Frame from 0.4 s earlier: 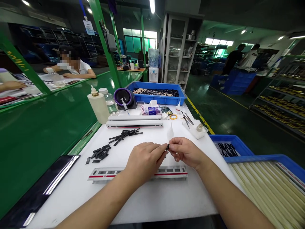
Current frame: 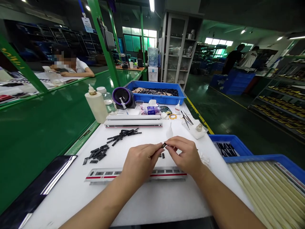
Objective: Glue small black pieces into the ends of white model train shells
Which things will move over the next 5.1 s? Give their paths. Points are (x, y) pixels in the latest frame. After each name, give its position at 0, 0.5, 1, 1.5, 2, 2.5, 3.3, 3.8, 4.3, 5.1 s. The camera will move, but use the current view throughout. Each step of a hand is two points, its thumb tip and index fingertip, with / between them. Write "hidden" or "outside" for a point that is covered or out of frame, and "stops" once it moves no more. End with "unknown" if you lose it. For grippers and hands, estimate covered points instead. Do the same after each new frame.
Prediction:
white model train shell with red stripe: (136, 174) (136, 174) (136, 174) (130, 181) (135, 180) (141, 171) (140, 169) (144, 172) stops
small white glue squeeze bottle: (170, 132) (170, 132) (170, 132) (170, 132) (170, 132) (170, 132) (136, 127) (108, 167) stops
small black rectangular piece: (164, 145) (167, 146) (164, 147) (129, 206) (93, 179) hidden hidden hidden hidden hidden
left hand: (162, 149)/(163, 147) (165, 151)/(166, 148) (164, 151)/(164, 147) (70, 211)/(81, 177) (85, 188)/(91, 168) (91, 183)/(97, 177) (102, 181)/(98, 182) (106, 182)/(99, 183) (103, 181)/(102, 178) (104, 181)/(102, 179)
right hand: (168, 148)/(163, 146) (173, 147)/(166, 147) (166, 146)/(165, 148) (129, 200)/(125, 209) (92, 184)/(87, 187) (183, 122)/(185, 118) (133, 124)/(129, 121) (87, 168)/(93, 176) (87, 170)/(92, 178) (88, 168)/(99, 181)

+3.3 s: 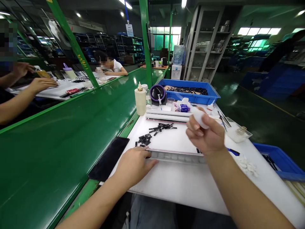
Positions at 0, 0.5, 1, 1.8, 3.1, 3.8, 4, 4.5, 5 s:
small white glue squeeze bottle: (199, 118) (167, 147) (162, 149) (162, 148) (199, 133) (212, 128) (211, 129) stops
thin metal applicator needle: hidden hidden hidden hidden hidden hidden hidden (249, 126) (174, 149)
right hand: (203, 114)/(192, 112) (157, 145)/(156, 152) (154, 147)/(154, 154) (154, 146)/(160, 157) (201, 126)/(190, 129) (210, 131)/(211, 126) (217, 130)/(218, 122) (250, 122)/(249, 124) (181, 147)/(182, 153)

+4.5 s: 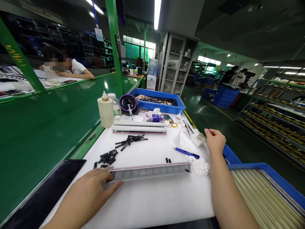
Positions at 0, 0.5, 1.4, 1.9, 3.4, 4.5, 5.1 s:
white model train shell with red stripe: (149, 172) (150, 173) (150, 173) (149, 173) (152, 172) hidden (119, 173)
thin metal applicator needle: (204, 133) (137, 169) (115, 179) (144, 164) hidden hidden hidden
left hand: (120, 180)/(112, 182) (119, 183)/(111, 185) (119, 183)/(111, 187) (118, 183)/(110, 187) (104, 186)/(110, 186) unknown
right hand: (204, 130)/(204, 132) (143, 166)/(145, 172) (121, 176)/(117, 179) (154, 165)/(153, 163) (173, 174)/(166, 163) (176, 158)/(172, 157) (174, 163)/(174, 167)

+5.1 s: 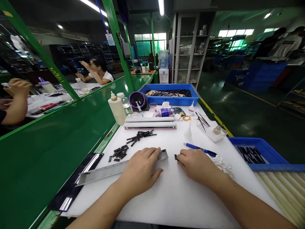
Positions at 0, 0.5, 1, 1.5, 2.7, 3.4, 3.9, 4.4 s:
white model train shell with red stripe: (124, 169) (123, 175) (116, 186) (114, 187) (116, 187) (113, 187) (114, 185) (114, 183)
small white glue squeeze bottle: (188, 133) (188, 133) (188, 133) (192, 127) (201, 129) (189, 144) (181, 152) (178, 152)
small black rectangular piece: (178, 158) (167, 164) hidden hidden hidden hidden hidden hidden
left hand: (158, 168)/(160, 150) (160, 169)/(164, 155) (152, 172)/(160, 167) (152, 169)/(161, 164) (157, 163)/(161, 159) (156, 166)/(160, 163) stops
right hand: (182, 161)/(182, 165) (170, 165)/(168, 170) (194, 134)/(196, 124) (191, 127)/(190, 120) (203, 129)/(199, 128) (186, 136)/(180, 147) (171, 150)/(171, 158) (169, 150)/(170, 159)

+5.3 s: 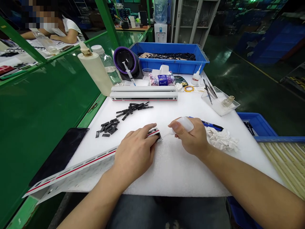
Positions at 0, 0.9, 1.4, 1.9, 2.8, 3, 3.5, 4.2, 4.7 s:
small white glue squeeze bottle: (182, 126) (204, 104) (193, 106) stops
thin metal applicator needle: hidden hidden hidden (240, 95) (191, 119) (173, 128) (163, 133) hidden hidden
right hand: (172, 123)/(171, 131) (204, 98)/(192, 103) (192, 109)/(193, 103) (243, 89)/(248, 83) unknown

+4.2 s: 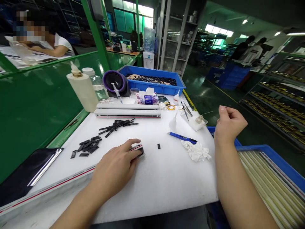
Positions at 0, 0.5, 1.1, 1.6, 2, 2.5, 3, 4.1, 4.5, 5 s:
white model train shell with red stripe: (76, 183) (70, 187) (75, 183) (100, 176) (119, 171) (116, 169) (111, 173) (129, 156) (132, 153) (133, 156)
small white glue squeeze bottle: (173, 123) (173, 123) (173, 123) (173, 123) (173, 123) (173, 123) (173, 123) (137, 110) (98, 159) (89, 167)
small black rectangular piece: (159, 146) (159, 146) (159, 146) (167, 134) (167, 129) (41, 224) (58, 198) hidden hidden hidden
left hand: (138, 156)/(140, 158) (138, 157)/(141, 156) (138, 153)/(142, 153) (154, 159)/(157, 155) (89, 214)/(109, 199) (46, 213)/(56, 183) (40, 215)/(50, 210) (89, 176)/(84, 177) (90, 178)/(82, 182) (90, 179)/(85, 180)
right hand: (221, 107)/(218, 109) (201, 115)/(205, 110) (162, 146)/(158, 145) (170, 134)/(168, 137) (170, 131)/(168, 130) (43, 227)/outside (58, 205)/(38, 207) (131, 108)/(125, 110) (71, 162)/(83, 170) (65, 171)/(79, 183)

